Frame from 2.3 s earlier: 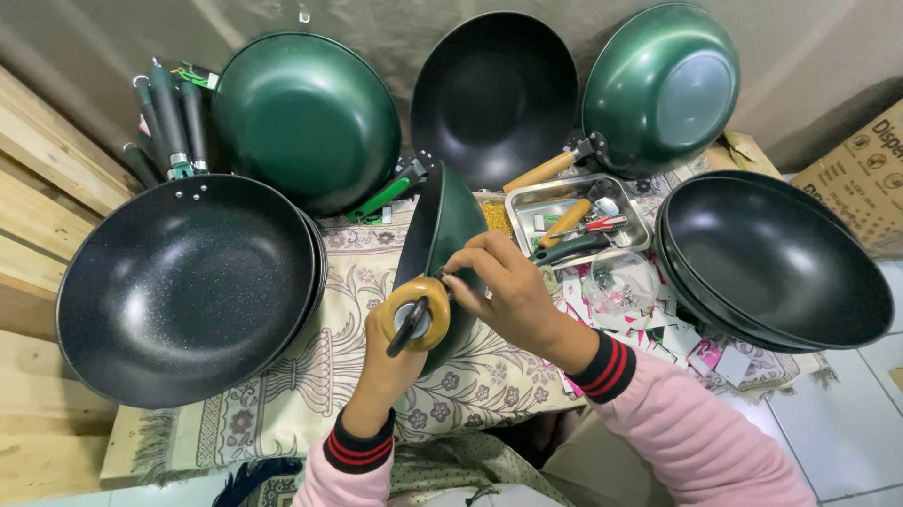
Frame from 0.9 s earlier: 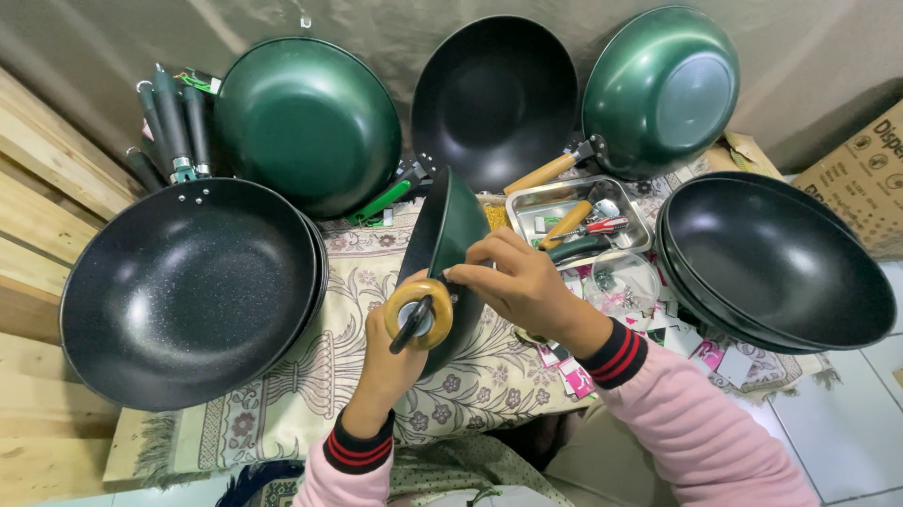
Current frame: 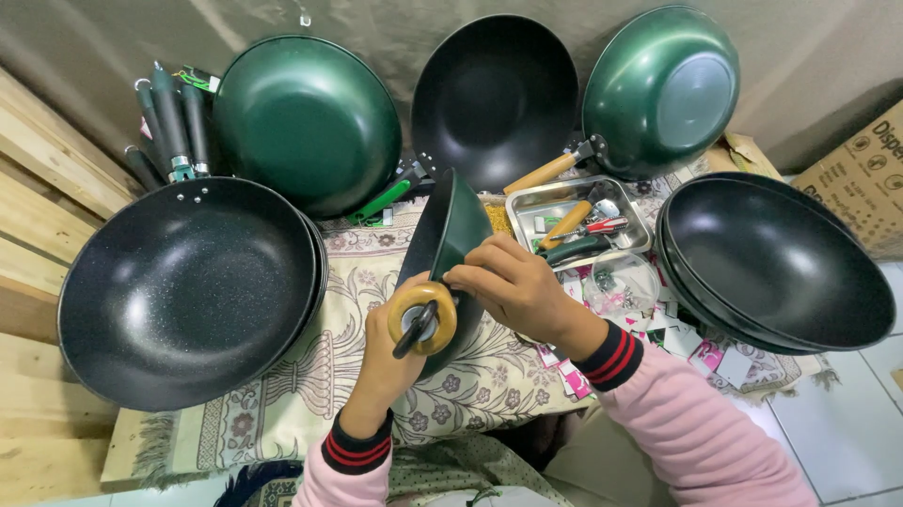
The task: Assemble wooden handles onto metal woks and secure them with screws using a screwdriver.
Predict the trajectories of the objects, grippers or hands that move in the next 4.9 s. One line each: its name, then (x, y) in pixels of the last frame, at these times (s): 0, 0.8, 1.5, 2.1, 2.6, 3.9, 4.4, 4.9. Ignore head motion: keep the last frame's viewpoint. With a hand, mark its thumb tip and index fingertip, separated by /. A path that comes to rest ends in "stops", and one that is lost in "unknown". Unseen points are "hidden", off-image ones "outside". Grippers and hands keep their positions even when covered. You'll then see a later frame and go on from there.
green wok with black interior and wooden handle: (444, 256) (442, 254) (448, 273) (448, 278) (445, 278) (439, 258) (419, 248) (420, 253)
left hand: (432, 307)/(438, 281) (431, 287)/(429, 297) (443, 298)/(438, 303) (433, 284)/(438, 294) (433, 285)/(439, 296) (407, 271)/(408, 285) (386, 265)/(392, 284) (384, 267)/(390, 288)
right hand: (451, 276)/(445, 278) (448, 268)/(446, 264) (440, 278)/(453, 254) (454, 268)/(459, 248) (448, 272)/(452, 254) (543, 223)/(546, 207) (598, 278)/(594, 276) (598, 280)/(603, 279)

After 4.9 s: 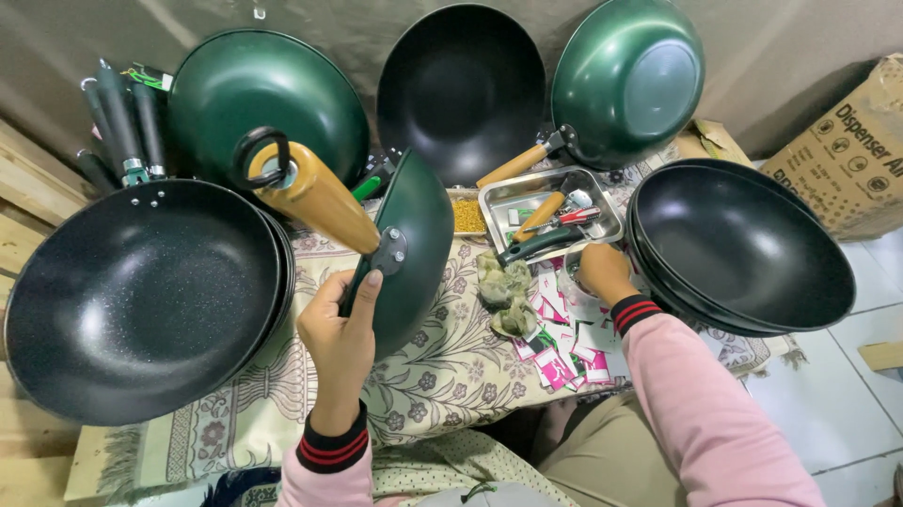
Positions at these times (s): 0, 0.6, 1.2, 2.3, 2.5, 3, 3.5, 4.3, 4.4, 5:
green wok with black interior and wooden handle: (406, 253) (419, 260) (421, 279) (419, 294) (418, 294) (428, 288) (434, 267) (408, 247) stops
left hand: (370, 269)/(376, 290) (388, 278)/(395, 296) (418, 300)/(420, 314) (419, 306)/(411, 325) (419, 304)/(413, 323) (422, 298)/(417, 319) (413, 285)/(428, 301) (381, 271)/(397, 306) (379, 270)/(396, 308) (386, 275)/(405, 302)
right hand: (585, 272)/(590, 270) (573, 250)/(574, 247) (452, 220)/(443, 205) (407, 297)/(397, 308) (434, 281)/(384, 289) (421, 296)/(404, 290) (467, 221)/(459, 182) (580, 278)/(578, 273) (579, 278)/(577, 276) (583, 262)/(588, 257)

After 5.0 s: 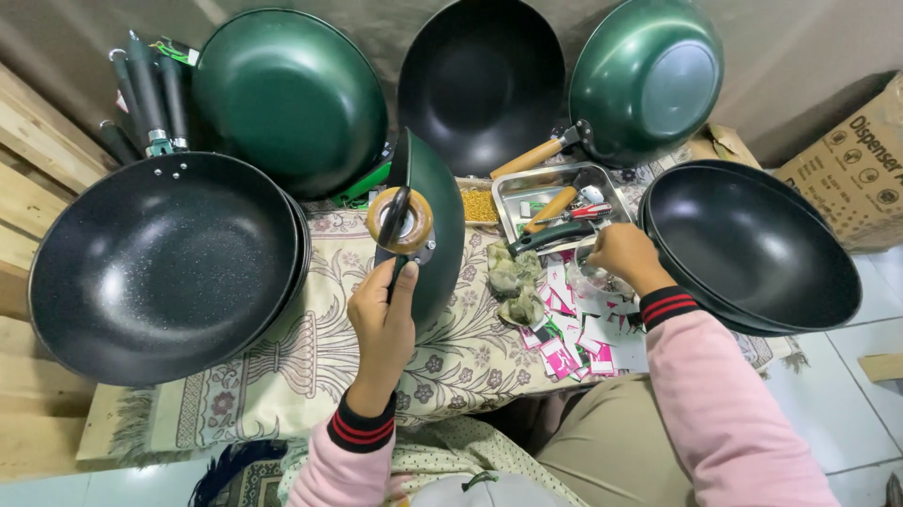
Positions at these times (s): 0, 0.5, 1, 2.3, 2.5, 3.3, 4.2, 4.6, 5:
left hand: (403, 261)/(419, 289) (424, 258)/(443, 274) (424, 267)/(441, 281) (428, 263)/(449, 277) (427, 263)/(446, 276) (422, 264)/(442, 283) (419, 267)/(440, 291) stops
right hand: (591, 262)/(597, 258) (453, 270)/(458, 260) (441, 268)/(450, 267) (440, 263)/(445, 258) (444, 266)/(445, 262) (439, 268)/(444, 259) (445, 269)/(453, 267) stops

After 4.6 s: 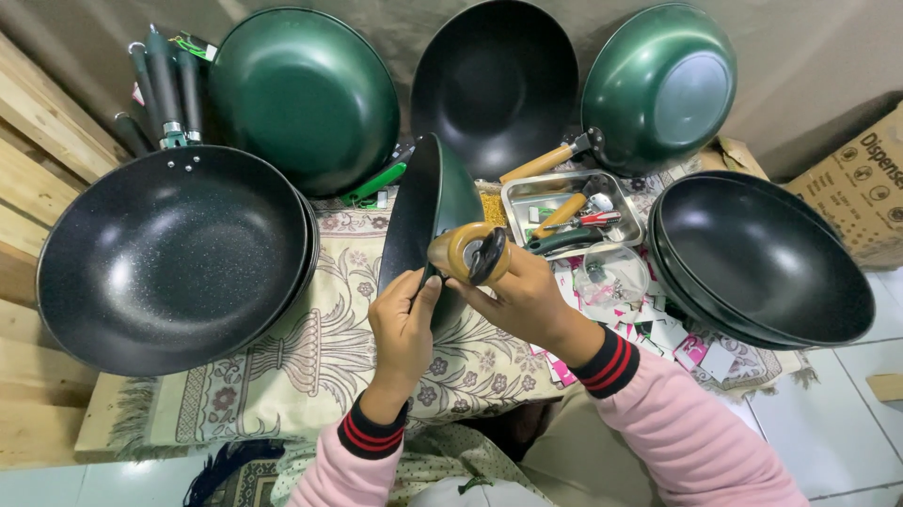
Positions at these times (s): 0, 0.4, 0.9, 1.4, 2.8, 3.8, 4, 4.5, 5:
green wok with black interior and wooden handle: (427, 238) (428, 239) (430, 238) (431, 238) (431, 240) (433, 240) (430, 241) (434, 264) (453, 325)
left hand: (430, 270)/(446, 301) (428, 273)/(446, 299) (429, 273)/(448, 294) (433, 272)/(450, 292) (434, 274)/(446, 269) (437, 271)/(448, 265) (435, 269)/(449, 264) (471, 301)/(484, 275) (454, 246)/(448, 208)
right hand: (457, 276)/(464, 274) (455, 277)/(461, 277) (455, 271)/(456, 276) (457, 275)/(458, 271) (446, 274)/(456, 276) (442, 271)/(443, 259) (452, 268)/(463, 251) (479, 252)/(483, 249) (515, 229)/(510, 207)

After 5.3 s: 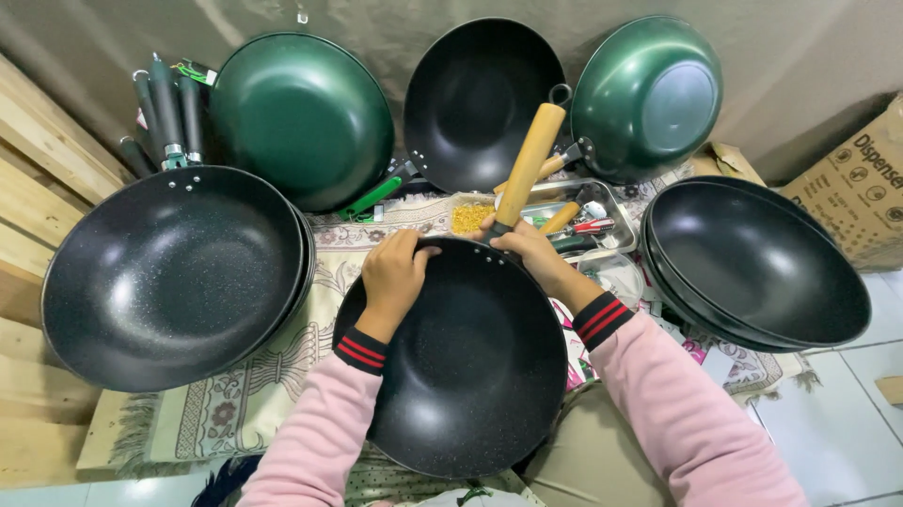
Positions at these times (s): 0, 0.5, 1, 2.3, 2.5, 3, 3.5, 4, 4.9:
red and white striped screwdriver: hidden hidden hidden hidden hidden hidden (467, 304) (444, 305) (441, 312)
left hand: (437, 249)/(422, 245) (396, 261)/(380, 256) (390, 259)/(387, 254) (544, 247)/(548, 252) (547, 241)/(550, 250) (543, 255)/(535, 228) (493, 332)/(483, 332) (468, 345)/(458, 332) (462, 345)/(438, 312)
right hand: (484, 242)/(475, 227) (514, 299)/(504, 267) (525, 279)/(523, 263) (564, 243)/(565, 245) (563, 242)/(568, 244) (578, 213)/(581, 215) (476, 259)/(476, 255) (441, 308)/(446, 315) (437, 319)/(446, 322)

